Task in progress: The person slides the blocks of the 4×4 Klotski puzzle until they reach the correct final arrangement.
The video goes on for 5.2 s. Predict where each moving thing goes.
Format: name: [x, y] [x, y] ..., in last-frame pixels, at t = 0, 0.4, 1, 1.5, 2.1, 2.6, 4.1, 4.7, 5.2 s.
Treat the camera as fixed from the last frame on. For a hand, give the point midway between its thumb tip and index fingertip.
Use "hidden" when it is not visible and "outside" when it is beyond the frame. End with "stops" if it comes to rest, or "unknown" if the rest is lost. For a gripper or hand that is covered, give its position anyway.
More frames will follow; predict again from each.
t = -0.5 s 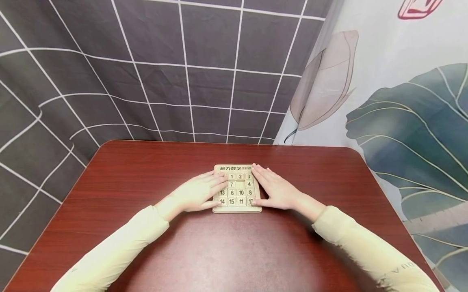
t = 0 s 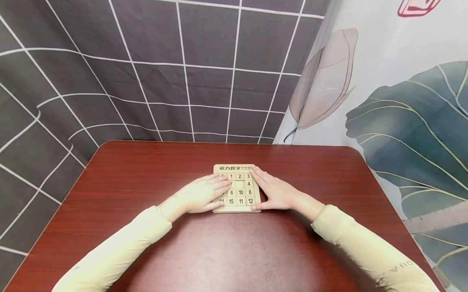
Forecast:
left hand: [231, 195] [237, 195] [235, 198] [230, 204] [230, 197] [239, 204] [240, 215] [239, 205] [242, 208]

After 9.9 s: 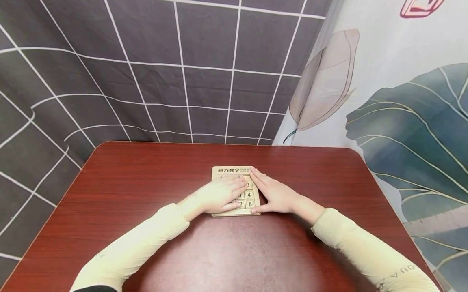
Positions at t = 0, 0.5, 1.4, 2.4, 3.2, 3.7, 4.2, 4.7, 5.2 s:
left hand: [246, 196] [241, 192] [245, 189] [231, 189] [225, 186] [223, 189] [231, 190] [218, 196] [219, 192]

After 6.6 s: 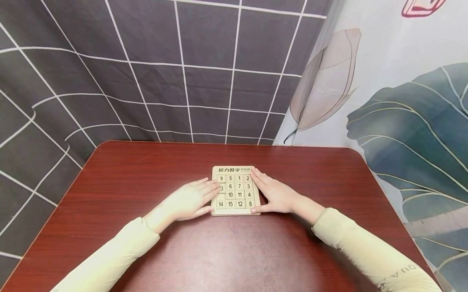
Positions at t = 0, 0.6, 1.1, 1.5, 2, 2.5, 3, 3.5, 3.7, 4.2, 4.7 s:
number 14 tile: [221, 204] [221, 204] [221, 202] [221, 195] [221, 195] [221, 195] [221, 195] [221, 195] [221, 195] [221, 195] hidden
left hand: [220, 200] [220, 205] [220, 215] [221, 208] [228, 219] [221, 218] [224, 217] [240, 219] [238, 219] [230, 218] [246, 218]

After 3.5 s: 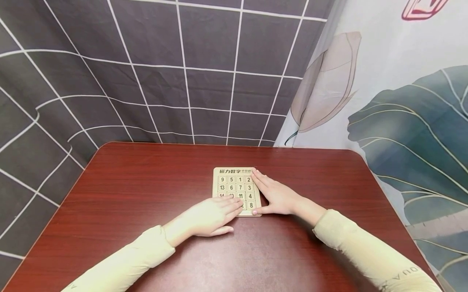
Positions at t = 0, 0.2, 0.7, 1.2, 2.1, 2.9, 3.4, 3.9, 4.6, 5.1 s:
number 8 tile: [251, 205] [251, 205] [251, 205] [250, 205] [242, 205] hidden hidden [241, 206] stops
number 12 tile: [241, 205] [240, 205] [232, 205] hidden hidden hidden hidden hidden hidden [232, 206]
left hand: [241, 220] [238, 220] [231, 220] [247, 219] [238, 216] [247, 211] [247, 216] [249, 199] [250, 209] [250, 190]

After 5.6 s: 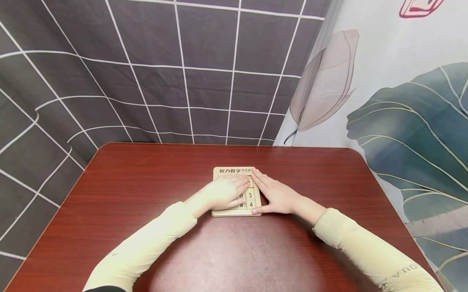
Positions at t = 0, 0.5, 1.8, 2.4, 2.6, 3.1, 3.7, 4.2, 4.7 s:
left hand: [250, 193] [248, 194] [248, 189] [232, 189] [233, 189] [241, 190] [223, 189] [227, 190] [229, 191]

